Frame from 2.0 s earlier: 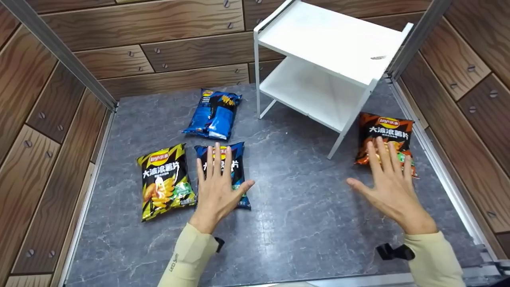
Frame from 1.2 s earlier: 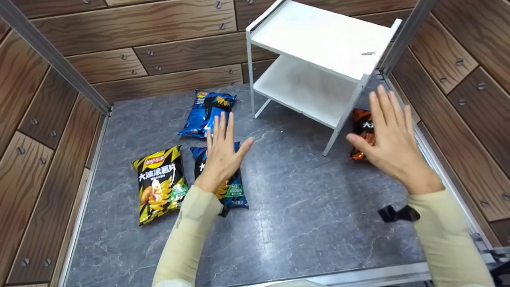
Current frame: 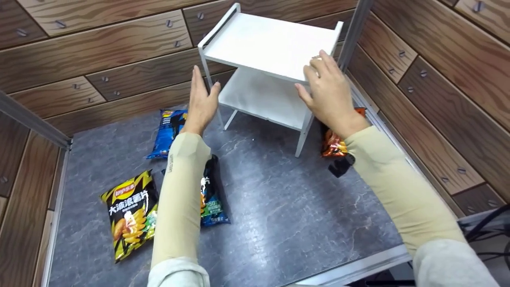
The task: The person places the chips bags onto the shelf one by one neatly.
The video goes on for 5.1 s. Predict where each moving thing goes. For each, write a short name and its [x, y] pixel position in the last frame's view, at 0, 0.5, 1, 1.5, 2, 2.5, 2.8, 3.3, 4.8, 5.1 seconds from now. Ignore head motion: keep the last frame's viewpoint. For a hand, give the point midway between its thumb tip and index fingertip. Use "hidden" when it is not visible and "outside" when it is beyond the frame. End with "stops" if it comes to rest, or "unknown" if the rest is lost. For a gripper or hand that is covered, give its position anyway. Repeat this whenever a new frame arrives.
white two-tier shelf: [266, 74] [268, 75] [269, 76] [265, 80] [262, 83] stops
left hand: [216, 79] [217, 81] [219, 85] [214, 94] [215, 107] [220, 120] [221, 124] [212, 103] [239, 94] [240, 94]
right hand: [308, 84] [314, 83] [310, 85] [312, 83] [314, 78] [316, 75] [314, 75] [314, 74] [314, 78] [316, 80]

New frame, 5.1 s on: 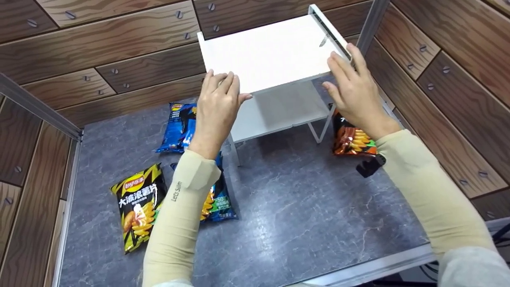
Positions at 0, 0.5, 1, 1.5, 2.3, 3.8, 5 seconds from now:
orange and black chips bag: [352, 136] [352, 136] [352, 136] [352, 136] [352, 136] [359, 116] [380, 46]
right hand: [332, 77] [353, 96] [354, 131] [349, 150] [361, 145] [377, 123] [410, 52]

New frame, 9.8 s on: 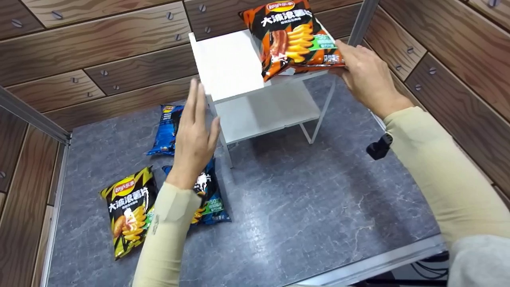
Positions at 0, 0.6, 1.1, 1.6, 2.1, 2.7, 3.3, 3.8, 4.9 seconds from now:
blue and black chips bag: [202, 191] [202, 191] [197, 188] [196, 189] [193, 185] [191, 180] [187, 167] [176, 146] [161, 71]
left hand: [219, 107] [210, 164] [218, 201] [217, 209] [206, 198] [196, 194] [186, 183] [173, 162] [165, 84]

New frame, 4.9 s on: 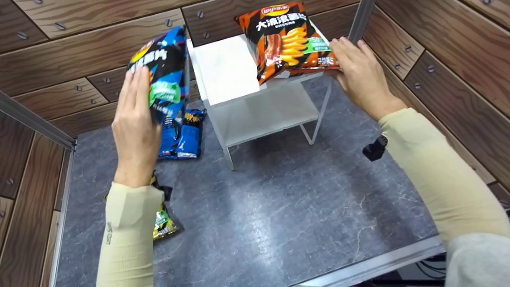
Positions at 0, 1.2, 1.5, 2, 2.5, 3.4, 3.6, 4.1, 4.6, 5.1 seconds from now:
blue and black chips bag: [157, 78] [225, 59] [227, 61] [229, 63] stops
yellow and black chips bag: [158, 221] [158, 221] [158, 221] [158, 221] [158, 221] [158, 221] [158, 221] [158, 221] [158, 221] [136, 218]
left hand: [162, 90] [231, 64] [243, 75] [253, 87] [240, 80] [161, 132] [158, 146] [165, 185] [172, 216] [174, 220]

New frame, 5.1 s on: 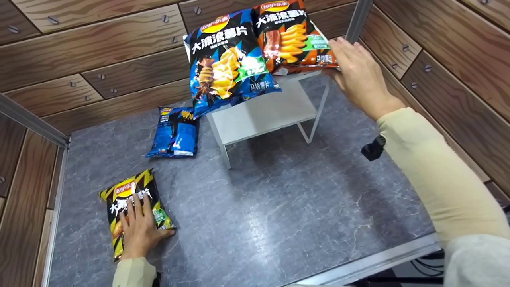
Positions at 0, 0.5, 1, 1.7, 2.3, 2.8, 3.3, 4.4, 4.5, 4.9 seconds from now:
yellow and black chips bag: [135, 211] [134, 212] [156, 201] [176, 201] [176, 201] [181, 198] [198, 199] [255, 191] [260, 187] [280, 167]
left hand: [170, 214] [169, 210] [183, 202] [203, 210] [191, 209] [188, 207] [200, 203] [245, 192] [251, 189] [270, 172]

